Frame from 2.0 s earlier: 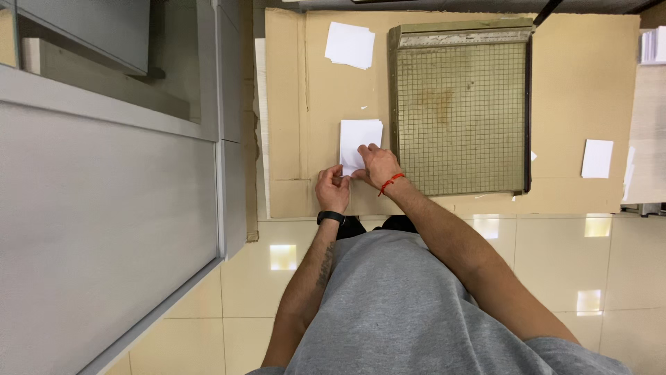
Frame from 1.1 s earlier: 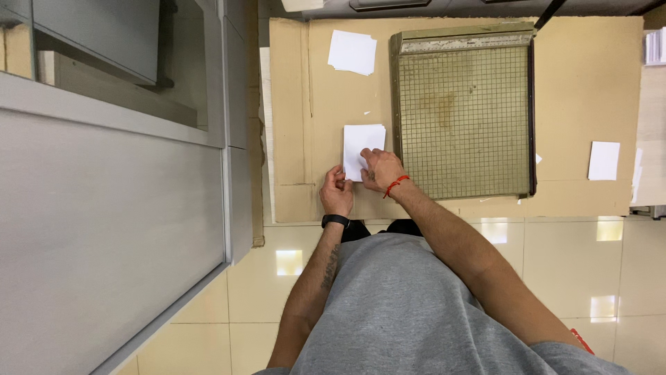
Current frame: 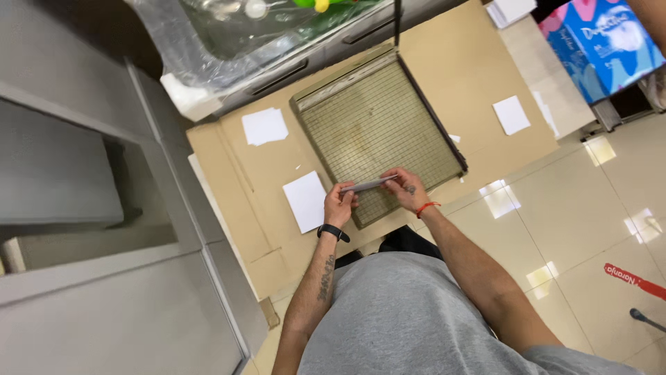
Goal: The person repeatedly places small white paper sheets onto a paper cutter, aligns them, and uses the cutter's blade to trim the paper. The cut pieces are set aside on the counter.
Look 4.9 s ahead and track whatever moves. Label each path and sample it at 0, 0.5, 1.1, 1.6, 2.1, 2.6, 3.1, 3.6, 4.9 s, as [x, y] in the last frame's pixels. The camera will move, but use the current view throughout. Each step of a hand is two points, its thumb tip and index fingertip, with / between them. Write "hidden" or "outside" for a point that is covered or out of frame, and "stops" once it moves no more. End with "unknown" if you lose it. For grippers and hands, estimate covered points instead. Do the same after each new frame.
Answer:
white paper sheets: [367, 184] [369, 180] [403, 162] [428, 147] [411, 94] [405, 72] [406, 69] [407, 60] [412, 68]
black paper cutter blade arm: [398, 16] [398, 16] [398, 16] [398, 16] [398, 16] [398, 16] [398, 16] [398, 16] outside
left hand: [350, 192]/[353, 185] [357, 189]/[357, 181] [390, 173]/[393, 184] [421, 158]/[422, 169] [407, 107]/[396, 97] [401, 83]/[388, 68] [402, 80]/[388, 66] [404, 76]/[395, 59] [409, 86]/[398, 72]
right hand: [386, 181]/[383, 175] [387, 180]/[384, 176] [421, 159]/[422, 156] [445, 145]/[446, 146] [427, 100]/[429, 100] [422, 77]/[422, 79] [422, 76]/[421, 77] [441, 90]/[444, 97] outside

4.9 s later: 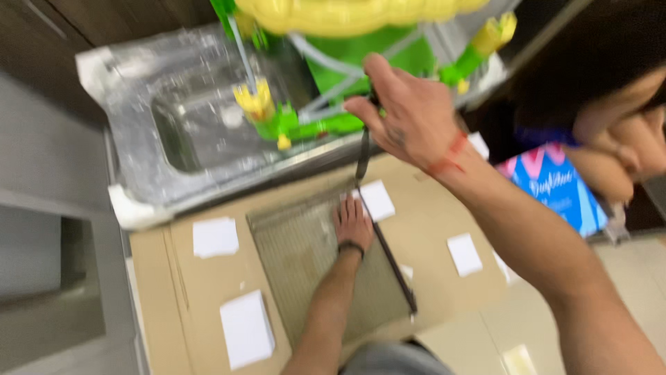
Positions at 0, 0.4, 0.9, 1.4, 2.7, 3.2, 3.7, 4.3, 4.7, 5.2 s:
white paper sheets: [370, 202] [371, 203] [372, 202] [374, 204] [368, 204] [380, 204] [393, 200] [461, 307] [462, 323] [365, 305]
black paper cutter blade arm: [366, 135] [405, 255] [390, 239] [397, 244] [368, 163] stops
left hand: [366, 219]/[357, 203] [367, 219]/[358, 201] [368, 216]/[360, 199] [367, 218]/[359, 199] [354, 223]/[344, 205] [366, 220]/[356, 201] [388, 212]/[387, 188] [453, 313]/[454, 290] [446, 320]/[446, 313] [348, 306]/[350, 299]
right hand: [355, 102]/[374, 84] [436, 319]/[450, 312] [427, 325]/[425, 300] [445, 348]/[441, 317] [381, 167]/[382, 158] [394, 208]/[395, 210] [437, 276]/[437, 278] [459, 327]/[458, 330] [475, 331]/[475, 326] [378, 308]/[376, 301]

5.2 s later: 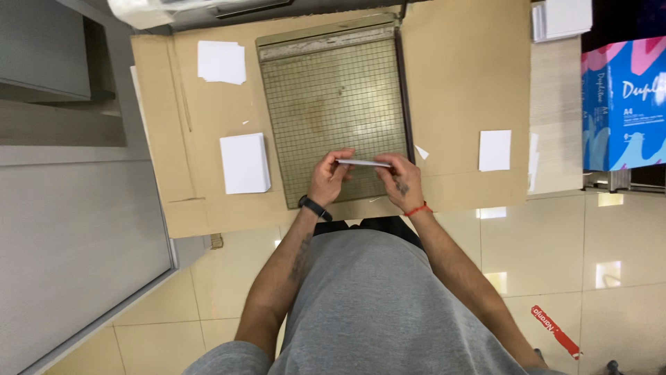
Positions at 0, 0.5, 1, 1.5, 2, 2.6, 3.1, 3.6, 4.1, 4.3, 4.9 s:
white paper sheets: [363, 162] [353, 158] [402, 162] [491, 157] [501, 155] hidden hidden hidden hidden hidden hidden
small stack of white paper slips: [494, 150] [494, 150] [494, 150] [494, 150] [501, 156] [497, 210] [374, 153] [346, 152] [347, 151] [349, 151] [459, 153]
left hand: [345, 161]/[350, 154] [346, 160]/[351, 152] [385, 156]/[383, 155] [483, 146]/[486, 140] [492, 153]/[503, 136] [483, 204]/[490, 191] [358, 156]/[361, 145] [338, 156]/[340, 148] [339, 155]/[344, 146] [341, 155]/[345, 148] [423, 162]/[426, 138]
right hand: [375, 167]/[375, 158] [362, 159]/[360, 151] [409, 170]/[410, 167] [492, 171]/[489, 176] [503, 186]/[496, 202] [505, 221]/[507, 217] [389, 153]/[386, 147] [354, 153]/[351, 146] [357, 152]/[354, 146] [359, 152]/[356, 146] [460, 167]/[459, 163]

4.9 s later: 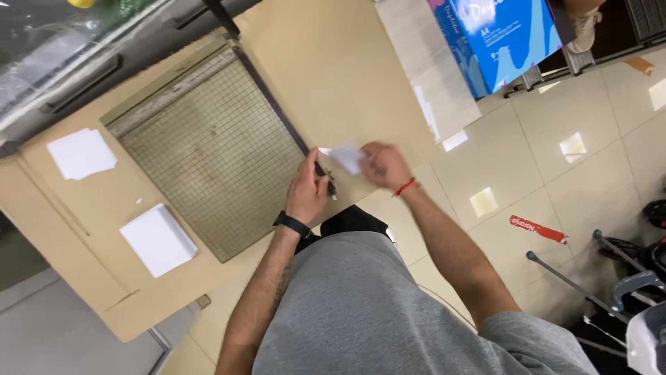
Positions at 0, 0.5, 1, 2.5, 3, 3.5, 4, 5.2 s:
small stack of white paper slips: [349, 158] [394, 114] [396, 112] [394, 118] stops
left hand: [324, 178]/[316, 155] [354, 206]/[350, 195] [362, 211]/[357, 199] [167, 303]/[155, 296] [162, 291]/[159, 289] [153, 280]/[160, 278] [162, 275]/[166, 272] [151, 284]/[148, 279]
right hand: [359, 167]/[358, 162] [402, 117]/[408, 116] [404, 118]/[412, 116] [182, 277]/[168, 264] [183, 265]/[181, 260] [185, 262]/[185, 253] [170, 267]/[168, 259] [161, 268]/[162, 261]

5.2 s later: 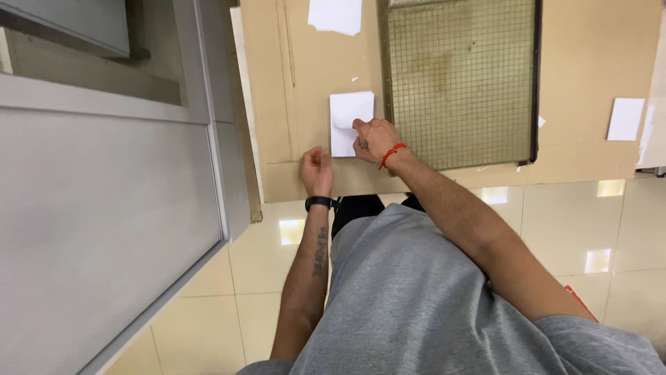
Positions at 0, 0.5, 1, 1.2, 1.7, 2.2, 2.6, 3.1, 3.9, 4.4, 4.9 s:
white paper sheets: [353, 115] [425, 133] [434, 133] [435, 132] [455, 132] [478, 123] [512, 120] [522, 29] [547, 10] [562, 3] [548, 11]
left hand: [325, 157]/[321, 152] [395, 137]/[398, 126] [419, 134]/[424, 129] [419, 133]/[422, 129] [417, 132]/[428, 129] [462, 137]/[473, 134] [499, 133]/[510, 129] [519, 43]/[521, 21] [537, 26]/outside [547, 20]/outside [528, 34]/[529, 9]
right hand: [360, 144]/[360, 138] [450, 133]/[449, 128] [451, 137]/[452, 130] [451, 137]/[450, 129] [488, 143]/[479, 133] [569, 134]/[571, 112] [540, 121]/[534, 120] [537, 42]/[539, 39] [567, 16]/[567, 14] [596, 52]/[592, 56] outside

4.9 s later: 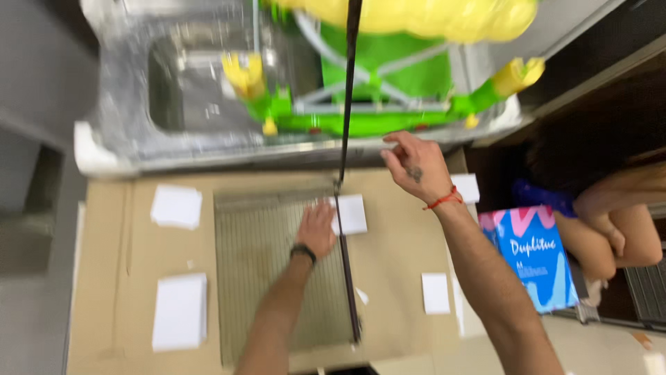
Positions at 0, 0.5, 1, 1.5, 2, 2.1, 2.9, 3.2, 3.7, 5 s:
white paper sheets: [346, 215] [345, 218] [349, 218] [348, 220] [352, 218] [352, 220] [346, 221] [345, 221] [354, 219] [418, 357]
black paper cutter blade arm: [350, 73] [346, 96] [356, 284] [359, 266] [363, 262] [370, 278] [358, 99] [343, 149] stops
left hand: [330, 232]/[331, 213] [331, 232]/[333, 214] [337, 238]/[336, 218] [339, 238]/[338, 216] [339, 236]/[338, 215] [340, 237]/[339, 215] [336, 238]/[335, 216] [324, 234]/[327, 217] [334, 228]/[331, 211] [405, 368]/[423, 341]
right hand: [386, 154]/[382, 142] [344, 34]/outside [342, 362]/[357, 373] [360, 374]/[366, 346] outside/[376, 349] outside/[391, 374] [371, 35]/outside [371, 90]/[382, 59] [360, 234]/[363, 236] [406, 367]/[406, 372]

